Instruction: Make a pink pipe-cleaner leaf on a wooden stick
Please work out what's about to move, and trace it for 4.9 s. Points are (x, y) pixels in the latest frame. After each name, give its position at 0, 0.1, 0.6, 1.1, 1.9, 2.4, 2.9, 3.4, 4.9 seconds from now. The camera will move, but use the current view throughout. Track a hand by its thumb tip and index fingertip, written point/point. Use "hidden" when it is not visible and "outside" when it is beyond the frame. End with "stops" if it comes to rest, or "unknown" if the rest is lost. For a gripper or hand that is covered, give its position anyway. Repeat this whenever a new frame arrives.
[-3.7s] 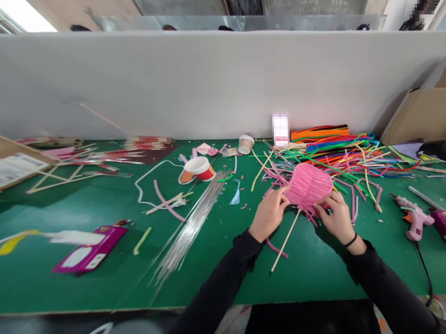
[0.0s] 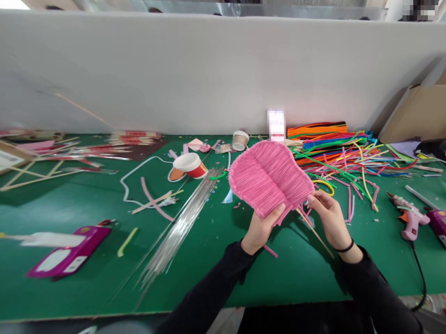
pink pipe-cleaner leaf on wooden stick: (271, 180) (272, 180) (271, 180) (259, 176) (262, 181) (258, 179) (265, 179) (267, 182) (283, 185)
left hand: (284, 204)/(285, 194) (285, 204)/(285, 193) (284, 201)/(283, 191) (278, 200)/(280, 193) (270, 198)/(285, 192) (271, 197)/(279, 190) (273, 200)/(282, 196) (288, 204)/(288, 201) (294, 203)/(289, 188)
right hand: (308, 197)/(307, 196) (304, 200)/(304, 199) (320, 192)/(322, 187) (285, 206)/(288, 209) (285, 205)/(285, 208) (292, 203)/(291, 206) (285, 206)/(285, 214) (293, 206)/(295, 204) (302, 203)/(303, 203)

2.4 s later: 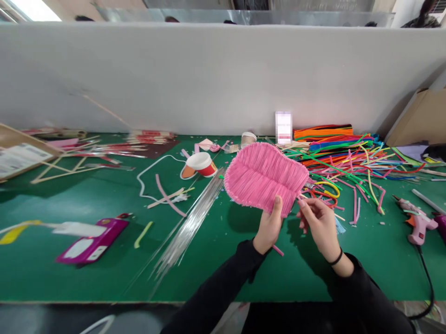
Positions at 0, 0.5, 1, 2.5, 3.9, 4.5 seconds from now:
pink pipe-cleaner leaf on wooden stick: (267, 178) (273, 179) (275, 181) (290, 185) stops
left hand: (278, 196)/(286, 189) (281, 199)/(289, 196) (295, 204)/(295, 201) (300, 203)/(295, 188) stops
right hand: (300, 202)/(298, 206) (293, 205)/(292, 213) (300, 205)/(301, 204) (309, 203)/(309, 204) stops

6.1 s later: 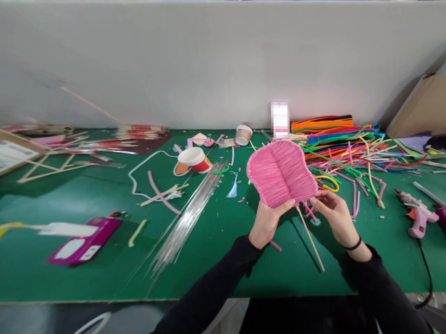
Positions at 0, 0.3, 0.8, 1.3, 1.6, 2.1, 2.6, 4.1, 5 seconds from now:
pink pipe-cleaner leaf on wooden stick: (282, 176) (283, 176) (288, 179) (290, 179) (291, 180) (286, 176) (285, 176) (283, 175) (294, 178)
left hand: (296, 200)/(289, 184) (297, 201)/(290, 187) (298, 201)/(292, 183) (297, 204)/(293, 189) (298, 204)/(294, 190) (298, 202)/(292, 183) (299, 202)/(293, 188) (298, 202)/(290, 187) (303, 209)/(300, 197)
right hand: (311, 200)/(314, 196) (313, 197)/(315, 198) (317, 197)/(315, 199) (320, 203)/(317, 201) (322, 203)/(319, 202) (318, 197)/(317, 201) (319, 194)/(316, 198) (311, 198)/(312, 203) (305, 205)/(307, 207)

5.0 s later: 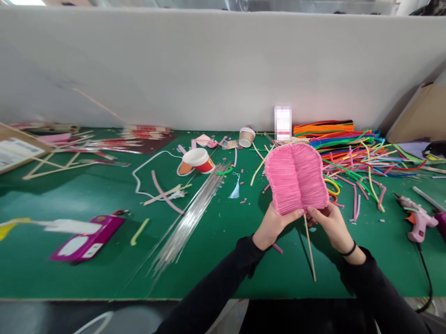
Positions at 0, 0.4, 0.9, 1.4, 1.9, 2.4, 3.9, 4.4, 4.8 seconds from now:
pink pipe-cleaner leaf on wooden stick: (297, 180) (294, 179) (292, 178) (289, 176) (290, 177) (287, 177) (290, 177) (297, 176) (288, 175)
left hand: (305, 211)/(302, 199) (302, 209)/(299, 196) (301, 208)/(298, 195) (299, 206)/(294, 193) (299, 206)/(295, 192) (298, 202)/(293, 188) (296, 197)/(294, 190) (299, 202)/(296, 195) (294, 200)/(287, 197)
right hand: (307, 207)/(308, 209) (306, 207)/(306, 207) (306, 207)/(306, 207) (314, 203)/(313, 204) (314, 202)/(312, 206) (316, 200)/(316, 203) (307, 205)/(307, 207) (308, 206)/(306, 204) (308, 204)/(307, 207)

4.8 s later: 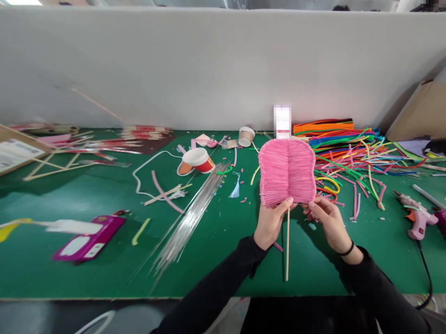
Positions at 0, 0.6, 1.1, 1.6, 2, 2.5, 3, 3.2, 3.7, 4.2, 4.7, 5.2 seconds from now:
pink pipe-cleaner leaf on wooden stick: (288, 173) (289, 175) (290, 173) (289, 173) (291, 173) (306, 178) (312, 178) (300, 184) (297, 188) stops
left hand: (294, 198)/(287, 195) (294, 198)/(288, 195) (294, 197)/(289, 193) (295, 197)/(290, 192) (296, 199)/(292, 194) (301, 203)/(297, 192) (297, 199)/(291, 187) (298, 200)/(294, 191) (300, 205)/(292, 192) (299, 211)/(291, 197) (298, 214)/(291, 200) (296, 199)/(299, 195)
right hand: (308, 203)/(307, 206) (307, 204)/(307, 209) (310, 202)/(308, 208) (310, 202)/(310, 207) (309, 203)/(308, 206) (318, 197)/(316, 195) (321, 195)/(318, 189) (313, 197)/(311, 195) (304, 208)/(303, 209) (307, 209)/(303, 212) (310, 210)/(304, 212) (304, 210)/(303, 212)

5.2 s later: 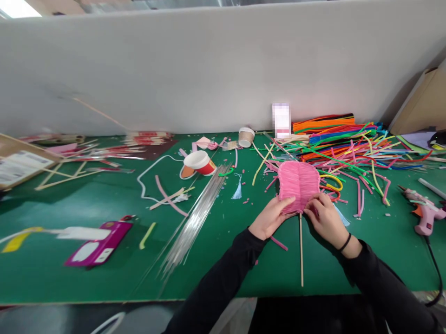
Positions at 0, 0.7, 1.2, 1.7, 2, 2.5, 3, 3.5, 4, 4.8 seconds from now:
pink pipe-cleaner leaf on wooden stick: (299, 187) (293, 184) (293, 184) (293, 186) (293, 185) (282, 172) (292, 177) stops
left hand: (298, 198)/(301, 194) (296, 201)/(293, 192) (299, 202)/(295, 190) (299, 203)/(295, 192) (298, 203)/(294, 192) (288, 195)/(283, 189) (294, 201)/(290, 192) stops
right hand: (307, 209)/(305, 210) (306, 211)/(299, 205) (305, 209)/(297, 204) (304, 209)/(298, 207) (305, 209)/(300, 208) (312, 202)/(315, 201) (306, 204)/(305, 207) (307, 203)/(307, 205) (311, 202)/(309, 206) (312, 203)/(311, 205)

